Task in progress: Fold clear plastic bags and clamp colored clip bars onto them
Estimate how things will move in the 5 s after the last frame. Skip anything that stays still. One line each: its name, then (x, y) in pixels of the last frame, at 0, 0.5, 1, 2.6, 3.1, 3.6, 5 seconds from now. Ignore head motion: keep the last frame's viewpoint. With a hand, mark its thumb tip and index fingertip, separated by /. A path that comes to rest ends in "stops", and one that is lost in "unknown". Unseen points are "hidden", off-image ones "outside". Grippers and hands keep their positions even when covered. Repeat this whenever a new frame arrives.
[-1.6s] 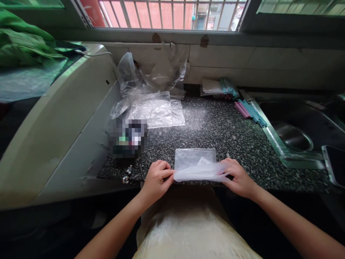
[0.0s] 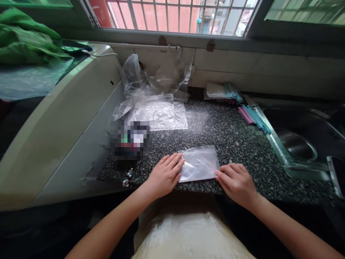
folded clear plastic bag: (198, 164) (193, 175) (196, 157) (189, 131) (190, 135) (189, 136) (188, 140)
teal clip bar: hidden hidden hidden hidden (261, 119) hidden (195, 129)
left hand: (181, 173)/(185, 161) (177, 188)/(181, 187) (190, 137)/(186, 143) (189, 124)/(187, 124) (189, 127)/(187, 126) (189, 126)/(188, 127) (189, 131)/(187, 131)
right hand: (216, 176)/(212, 173) (201, 193)/(200, 181) (209, 151)/(211, 152) (208, 145)/(208, 147) (264, 127)/(267, 127) unknown

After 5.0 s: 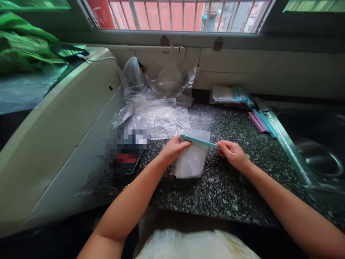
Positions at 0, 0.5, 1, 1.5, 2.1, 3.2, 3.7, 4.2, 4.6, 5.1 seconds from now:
teal clip bar: (200, 142) (200, 143) (200, 143) (200, 144) (200, 143) (226, 141) (221, 142) (229, 138) (222, 144) (219, 146)
left hand: (192, 144)/(191, 143) (186, 131)/(191, 140) (186, 131)/(190, 142) (188, 132)/(194, 143) (185, 132)/(189, 143) (180, 128)/(185, 131) (182, 128)/(188, 135) (193, 141)/(191, 138) (197, 144)/(197, 146) (198, 143)/(195, 142)
right hand: (217, 143)/(220, 154) (216, 144)/(218, 153) (212, 148)/(211, 144) (212, 148)/(210, 145) (214, 149)/(210, 146) (230, 139)/(230, 138) (221, 144)/(220, 142) (228, 139)/(228, 139) (220, 145)/(220, 145) (219, 149)/(217, 145)

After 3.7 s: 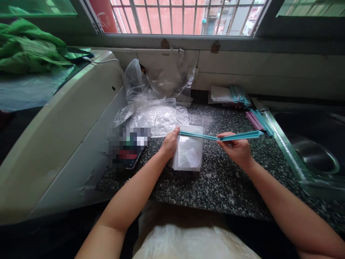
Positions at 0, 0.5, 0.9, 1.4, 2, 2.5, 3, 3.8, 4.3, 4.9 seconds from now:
folded clear plastic bag: (189, 149) (190, 146) (195, 153) (194, 153) (196, 152) (197, 154) (197, 157) (194, 159) (198, 162) (199, 159)
teal clip bar: (218, 138) (226, 135) (219, 141) (216, 142) (218, 142) (207, 142) (198, 142) (194, 139) (199, 143) (201, 141)
left hand: (181, 125)/(187, 132) (191, 137)/(190, 134) (195, 140)/(195, 142) (196, 139)/(193, 139) (195, 139)/(194, 137) (196, 140)/(195, 137) (199, 145)/(195, 144) (195, 139)/(193, 141) (199, 144)/(195, 145) (193, 137)/(188, 144)
right hand: (218, 141)/(217, 139) (224, 136)/(225, 136) (218, 142)/(217, 142) (216, 145)/(214, 142) (219, 145)/(217, 141) (221, 146)/(216, 139) (218, 146)/(213, 139) (214, 147)/(210, 143) (211, 148)/(209, 146) (213, 147)/(212, 146)

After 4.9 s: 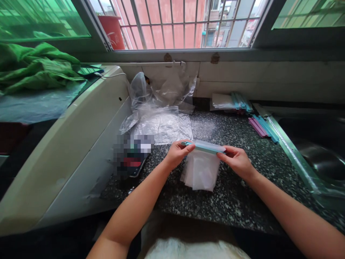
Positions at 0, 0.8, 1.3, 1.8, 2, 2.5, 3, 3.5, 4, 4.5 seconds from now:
folded clear plastic bag: (202, 167) (207, 155) (210, 153) (196, 158) (195, 155) (196, 159) (197, 166) (223, 115) (231, 100) (229, 101)
teal clip bar: (204, 148) (209, 138) (213, 135) (197, 143) (192, 138) (196, 143) (202, 149) (234, 104) (242, 100) (242, 101)
left hand: (195, 145)/(191, 151) (201, 156)/(194, 158) (202, 159)/(197, 162) (193, 143)/(191, 143) (189, 139)/(188, 140) (193, 143)/(191, 144) (201, 153)/(198, 151) (213, 121)/(214, 122) (220, 99)/(221, 98) (216, 101)/(211, 101)
right hand: (216, 154)/(215, 153) (221, 146)/(221, 146) (225, 143)/(224, 142) (208, 159)/(207, 158) (204, 165)/(208, 170) (214, 154)/(215, 149) (215, 155)/(215, 155) (239, 114)/(245, 121) (241, 102)/(244, 102) (243, 102)/(248, 99)

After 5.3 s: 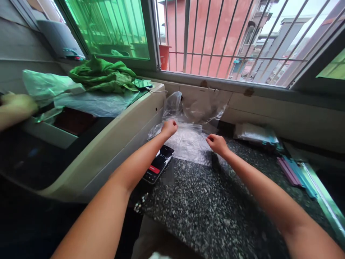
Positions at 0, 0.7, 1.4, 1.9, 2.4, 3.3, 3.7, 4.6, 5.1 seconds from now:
clear plastic zip bag: (172, 106) (177, 102) (215, 144) (228, 181) (227, 179) (241, 181) (229, 207) (226, 205) (234, 213)
left hand: (176, 126)/(176, 126) (171, 116)/(172, 118) (187, 143)/(191, 143) (204, 165)/(208, 164) (210, 175)/(206, 178) (196, 180)/(199, 180) (183, 213)/(189, 214) (191, 170)/(185, 176) (213, 185)/(204, 196)
right hand: (207, 139)/(206, 141) (184, 104)/(183, 106) (235, 140)/(238, 150) (273, 195)/(276, 189) (270, 196)/(264, 195) (288, 213)/(284, 211) (277, 234)/(268, 228) (248, 173)/(248, 174) (255, 178)/(254, 178)

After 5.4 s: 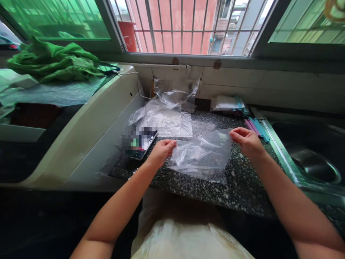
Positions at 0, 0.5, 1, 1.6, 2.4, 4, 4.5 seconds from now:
clear plastic zip bag: (203, 155) (206, 152) (206, 152) (203, 157) (201, 160) (229, 131) (215, 137)
left hand: (180, 141)/(175, 149) (176, 139)/(179, 147) (183, 151)/(178, 155) (179, 148)/(176, 153) (177, 177)/(178, 169) (191, 132)/(188, 134) (206, 111)/(203, 118)
right hand: (229, 133)/(230, 135) (233, 131)/(235, 134) (231, 132)/(234, 135) (225, 137)/(226, 139) (229, 191)/(225, 184) (259, 122)/(260, 124) (252, 115)/(253, 103)

